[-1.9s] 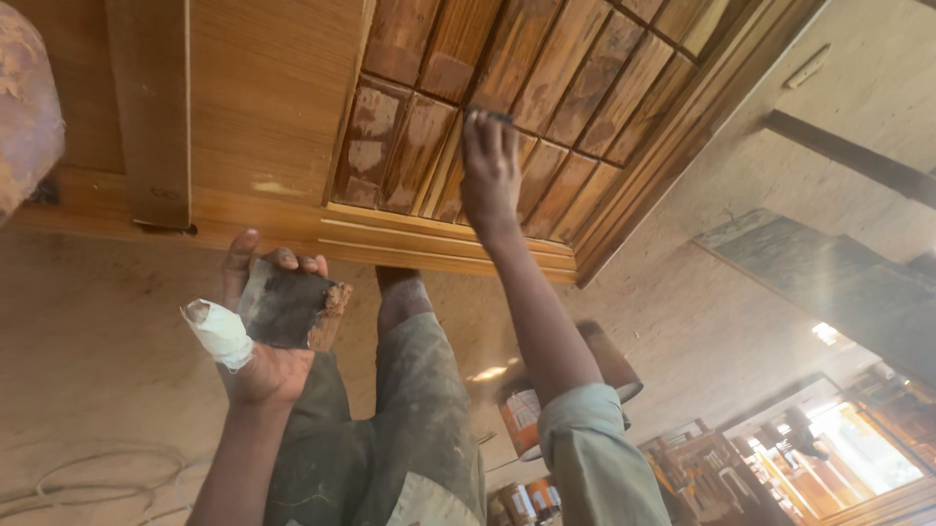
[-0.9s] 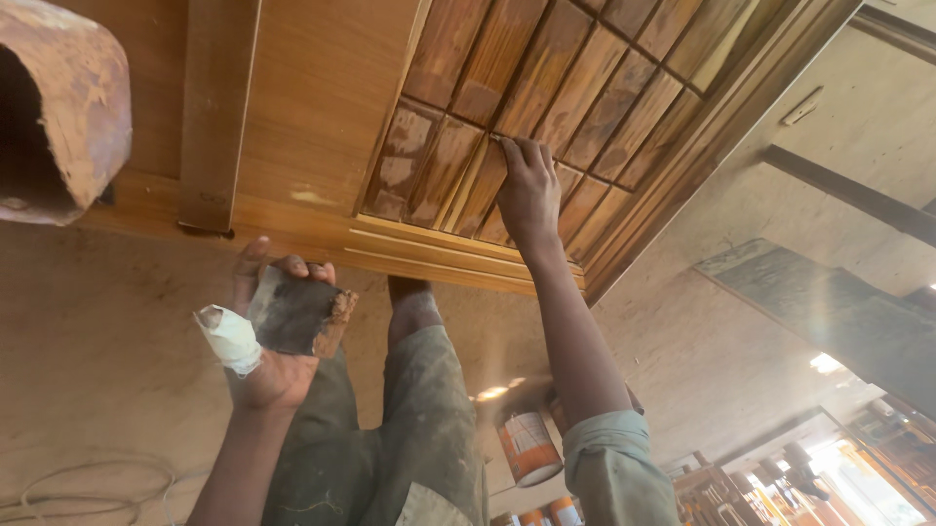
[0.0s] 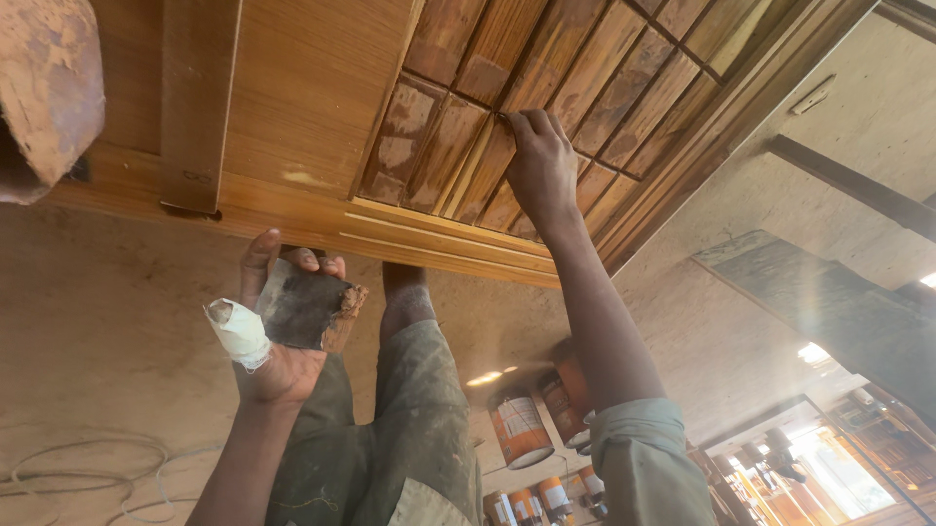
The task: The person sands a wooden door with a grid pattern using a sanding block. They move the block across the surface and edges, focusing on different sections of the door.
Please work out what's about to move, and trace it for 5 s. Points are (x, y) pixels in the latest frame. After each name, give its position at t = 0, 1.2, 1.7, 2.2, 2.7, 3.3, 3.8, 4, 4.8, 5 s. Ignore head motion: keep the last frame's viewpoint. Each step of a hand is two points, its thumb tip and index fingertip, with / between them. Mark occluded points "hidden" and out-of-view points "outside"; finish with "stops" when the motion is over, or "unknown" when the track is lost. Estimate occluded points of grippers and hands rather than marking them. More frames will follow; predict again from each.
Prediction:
dark metal scraper with brown putty: (309, 307) (317, 303) (325, 300) (364, 296) (372, 297) (364, 313) (403, 308) (418, 301) (343, 261) (349, 263)
small flat blue sanding pad: (515, 117) (548, 98) (559, 79) (532, 63) (544, 46) (535, 99) (494, 125) (477, 136) (576, 141) (690, 33)
left hand: (206, 305)/(275, 239) (216, 294)/(279, 234) (207, 296)/(283, 238) (252, 290)/(322, 224) (270, 293)/(332, 231) (264, 308)/(321, 249) (315, 297)/(367, 235) (331, 281)/(377, 221) (286, 212)/(305, 173) (256, 222)/(316, 190)
right hand: (527, 144)/(514, 117) (561, 113)/(549, 88) (567, 102)/(551, 80) (537, 89)/(524, 59) (560, 83)/(537, 44) (550, 122)/(532, 86) (547, 38)/outside (472, 161)/(466, 135) (572, 145)/(570, 120) (681, 69)/(682, 23)

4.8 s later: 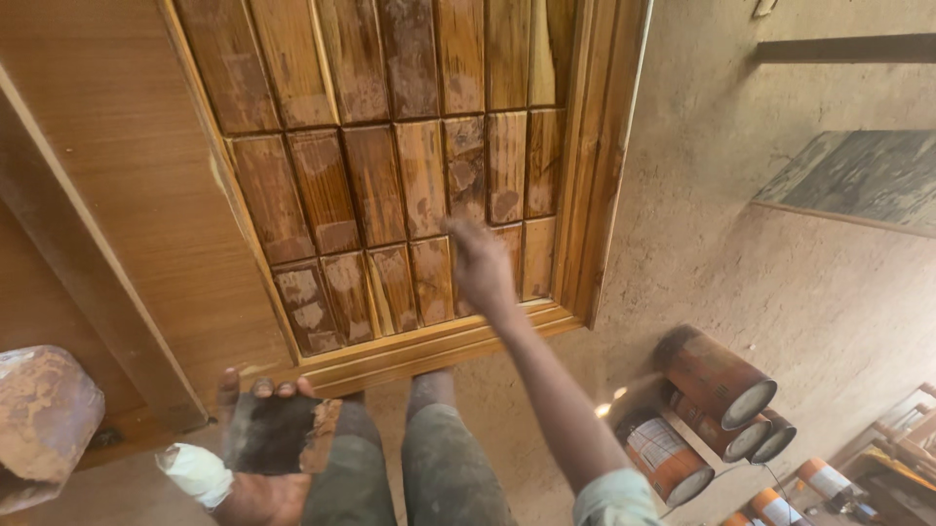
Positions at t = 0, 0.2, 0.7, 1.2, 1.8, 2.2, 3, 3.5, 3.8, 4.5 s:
dark metal scraper with brown putty: (279, 434) (293, 428) (408, 405) (409, 415) (424, 417) (434, 405) (427, 420) (431, 411) stops
small flat blue sanding pad: (455, 226) (505, 87) (515, 35) (501, 7) (512, 2) outside (518, 68) (521, 97) (507, 85) (506, 104)
left hand: (200, 431)/(235, 377) (192, 443)/(250, 383) (339, 414)/(363, 364) (336, 445)/(361, 377) (348, 445)/(377, 375) (354, 429)/(385, 358) (349, 438)/(382, 372) (350, 430)/(386, 361) stops
right hand: (454, 231)/(437, 215) (518, 116)/(492, 86) (528, 56)/(496, 32) (508, 20)/(484, 8) (525, 36)/(501, 8) (538, 4)/outside (530, 68)/(512, 67) (539, 100)/(509, 93) (533, 100)/(503, 86) (531, 109)/(500, 103)

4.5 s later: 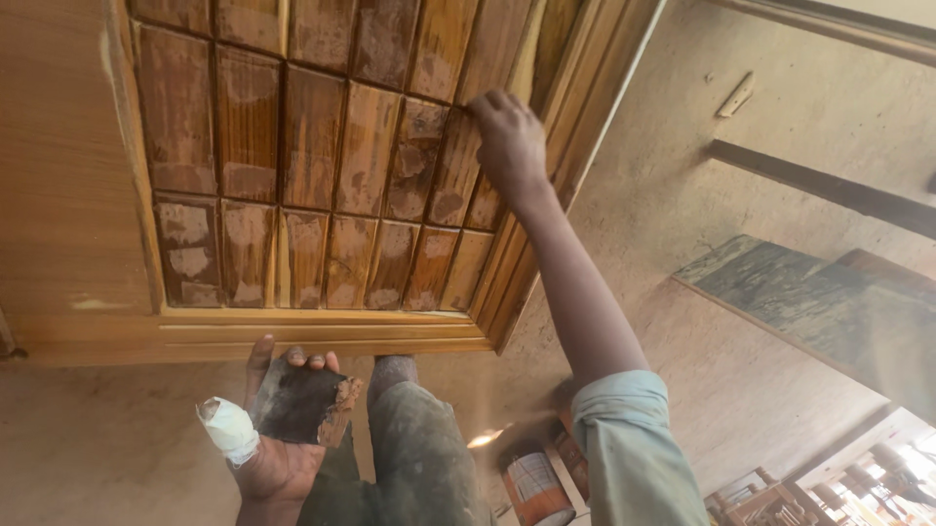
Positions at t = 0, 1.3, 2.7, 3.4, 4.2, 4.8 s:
dark metal scraper with brown putty: (304, 403) (309, 393) (271, 404) (259, 418) (289, 403) (305, 414)
small flat blue sanding pad: (478, 107) (474, 107) (582, 8) (545, 21) (554, 4) (504, 97)
left hand: (200, 405)/(272, 341) (206, 394)/(277, 332) (200, 395)/(231, 348) (201, 399)/(216, 360) (228, 383)/(255, 341) (214, 413)/(266, 355)
right hand: (501, 121)/(473, 104) (494, 115)/(460, 106) (590, 11)/outside (541, 35)/(542, 1) (550, 15)/outside (519, 102)/(502, 88)

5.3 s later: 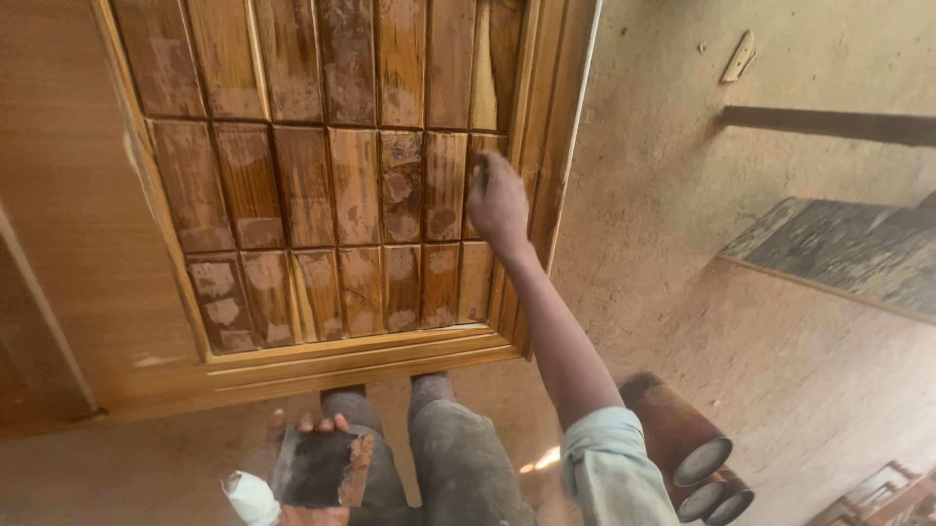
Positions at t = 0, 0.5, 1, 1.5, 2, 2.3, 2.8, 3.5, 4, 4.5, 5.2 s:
dark metal scraper with brown putty: (322, 468) (245, 493) (180, 479) (184, 502) (476, 474) (500, 474) (547, 370) (707, 265) (854, 29) outside outside
small flat blue sanding pad: (480, 165) (513, 98) (525, 127) (484, 121) (538, 256) (588, 268) (532, 172) (513, 88) (468, 68) (453, 94) (449, 58)
left hand: (261, 479)/(279, 423) (191, 468)/(223, 453) (140, 433)/(157, 438) (124, 467)/(153, 448) (402, 484)/(433, 431) (434, 495)/(461, 438) (496, 398)/(497, 351) (695, 321)/(666, 281) (848, 110)/(786, 80) outside outside
right hand: (477, 165)/(475, 155) (511, 110)/(511, 106) (524, 128)/(523, 112) (501, 130)/(479, 111) (537, 254)/(523, 234) (602, 258)/(571, 241) (530, 177)/(509, 167) (528, 75)/(503, 104) (490, 48)/(475, 83) (463, 82)/(463, 111) (450, 18)/(454, 74)

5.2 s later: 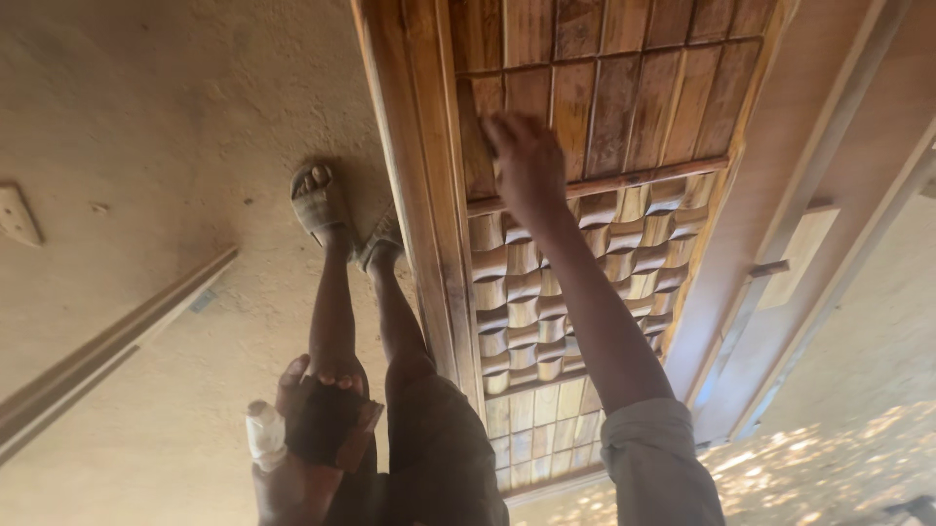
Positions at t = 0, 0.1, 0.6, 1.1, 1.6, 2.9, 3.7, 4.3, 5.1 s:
dark metal scraper with brown putty: (329, 424) (322, 427) (314, 433) (312, 433) (325, 435) hidden outside outside outside
small flat blue sanding pad: (497, 133) (513, 108) (526, 93) (513, 98) (495, 170) (535, 201) (469, 149) (489, 160) (476, 156)
left hand: (250, 407)/(305, 366) (247, 411)/(301, 373) (238, 416)/(286, 378) (244, 414)/(286, 381) (254, 422)/(297, 381) outside outside outside outside
right hand: (501, 165)/(491, 121) (519, 133)/(507, 97) (532, 105)/(524, 92) (521, 105)/(503, 84) (511, 175)/(485, 159) (552, 218)/(551, 184) (429, 136)/(482, 159) (482, 128)/(487, 185) (455, 129)/(468, 175)

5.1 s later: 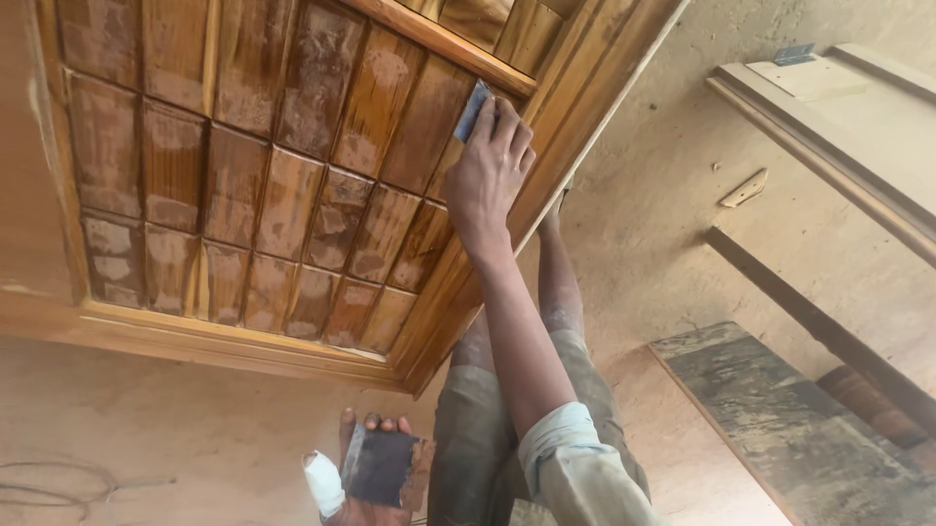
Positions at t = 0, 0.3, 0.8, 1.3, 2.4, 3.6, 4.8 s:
dark metal scraper with brown putty: (385, 466) (377, 472) (394, 450) (383, 450) (436, 452) (522, 357) (641, 247)
small flat blue sanding pad: (474, 113) (476, 110) (474, 110) (458, 119) (547, 243) (466, 140) outside
left hand: (308, 464)/(351, 413) (297, 469)/(339, 419) (321, 442)/(363, 397) (305, 443)/(350, 399) (363, 450)/(398, 405) (464, 375)/(460, 325) (596, 287)/(566, 250)
right hand: (479, 157)/(493, 99) (488, 144)/(496, 96) (482, 146)/(493, 94) (469, 132)/(477, 95) (545, 289)/(543, 263) (486, 147)/(451, 130) outside

